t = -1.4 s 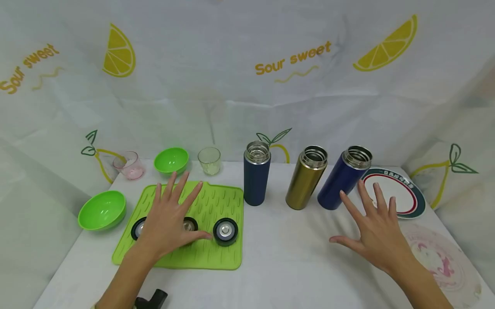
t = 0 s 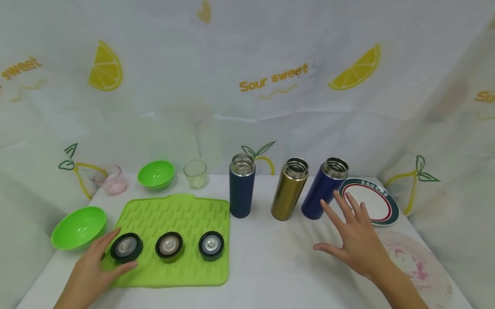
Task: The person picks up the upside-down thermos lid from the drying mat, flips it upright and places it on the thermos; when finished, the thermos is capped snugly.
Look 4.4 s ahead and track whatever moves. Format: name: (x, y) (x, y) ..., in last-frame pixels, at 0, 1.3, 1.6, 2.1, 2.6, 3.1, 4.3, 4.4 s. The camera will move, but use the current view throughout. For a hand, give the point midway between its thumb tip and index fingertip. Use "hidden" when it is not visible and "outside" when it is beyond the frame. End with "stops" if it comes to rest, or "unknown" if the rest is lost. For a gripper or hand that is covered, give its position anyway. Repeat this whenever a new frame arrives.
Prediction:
navy blue thermos lid: (127, 248) (129, 235) (142, 229) (188, 220) (227, 217) (240, 212) (243, 210) (244, 209)
left hand: (132, 247) (136, 236) (151, 231) (195, 221) (233, 220) (247, 213) (246, 211) (245, 210)
right hand: (324, 225) (320, 223) (321, 222) (318, 220) (306, 218) (273, 216) (259, 213) (259, 213)

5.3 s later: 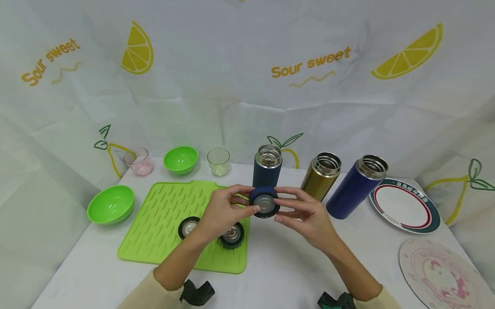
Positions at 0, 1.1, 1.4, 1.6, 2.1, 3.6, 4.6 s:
navy blue thermos lid: (265, 203) (267, 201) (264, 204) (264, 204) (264, 205) (247, 207) (227, 210)
left hand: (263, 201) (266, 202) (265, 204) (265, 206) (266, 211) (254, 215) (235, 220)
right hand: (281, 211) (282, 205) (279, 210) (279, 209) (279, 211) (284, 196) (276, 172)

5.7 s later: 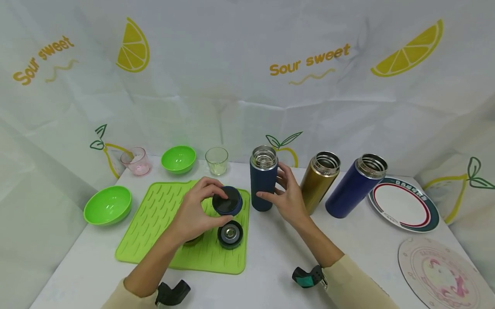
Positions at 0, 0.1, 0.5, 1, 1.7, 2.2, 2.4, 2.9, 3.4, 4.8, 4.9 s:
navy blue thermos lid: (227, 202) (228, 198) (229, 173) (238, 159) (240, 166) (237, 167) (238, 168) (239, 168) (237, 173) stops
matte navy blue thermos: (263, 180) (263, 181) (264, 183) (263, 189) (263, 192) (262, 193) stops
left hand: (234, 211) (234, 206) (234, 182) (242, 165) (245, 170) (239, 174) (240, 174) (248, 164) (244, 175) (249, 171) (250, 170)
right hand: (272, 177) (272, 178) (271, 180) (268, 184) (264, 185) (261, 187) (262, 186) (263, 187) stops

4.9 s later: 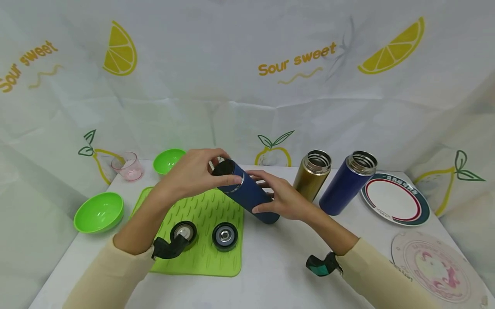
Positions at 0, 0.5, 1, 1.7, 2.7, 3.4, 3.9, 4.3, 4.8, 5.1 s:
navy blue thermos lid: (227, 174) (229, 175) (228, 176) (227, 179) (226, 179) (229, 178) (245, 162) (255, 156) (259, 156) (259, 156)
matte navy blue thermos: (252, 197) (254, 196) (253, 197) (253, 198) (252, 198) (253, 197) (255, 189) (255, 184) (257, 179) (257, 179)
left hand: (241, 171) (241, 172) (239, 175) (238, 179) (238, 185) (239, 182) (214, 187) (195, 206) (192, 227) (191, 236)
right hand: (254, 192) (254, 191) (254, 192) (254, 191) (253, 192) (255, 193) (262, 184) (265, 178) stops

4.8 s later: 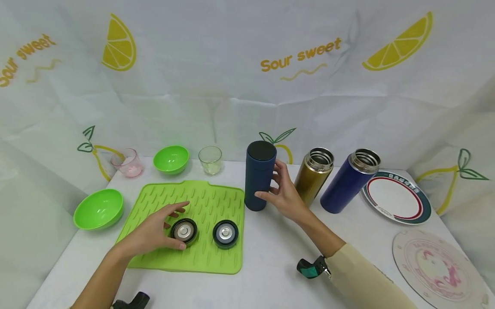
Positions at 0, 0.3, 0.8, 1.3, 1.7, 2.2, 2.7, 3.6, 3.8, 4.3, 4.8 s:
gold thermos lid: (184, 232) (183, 232) (191, 220) (238, 203) (263, 201) (267, 201) stops
left hand: (193, 225) (191, 233) (198, 223) (244, 206) (266, 203) (270, 202) (270, 204) (266, 200) stops
right hand: (268, 176) (268, 176) (275, 179) (294, 202) (298, 199) (290, 198) (283, 206) (281, 209) stops

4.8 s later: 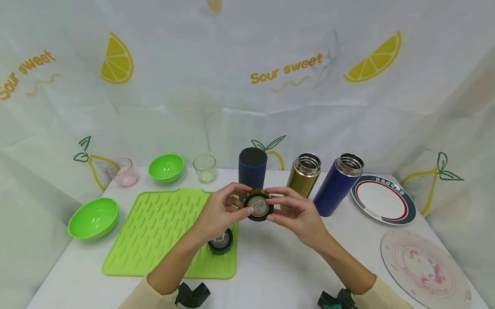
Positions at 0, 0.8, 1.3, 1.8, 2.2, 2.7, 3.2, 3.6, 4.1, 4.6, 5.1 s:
gold thermos lid: (258, 205) (259, 204) (259, 202) (259, 204) (260, 202) (259, 205) (258, 206) (253, 207) (244, 206) (241, 212) (240, 212)
left hand: (258, 202) (258, 201) (259, 203) (259, 205) (261, 203) (261, 211) (264, 215) (261, 215) (253, 215) (248, 221) (248, 221)
right hand: (273, 213) (274, 212) (275, 206) (273, 205) (274, 205) (274, 211) (272, 213) (276, 209) (318, 177) (316, 178) (310, 181)

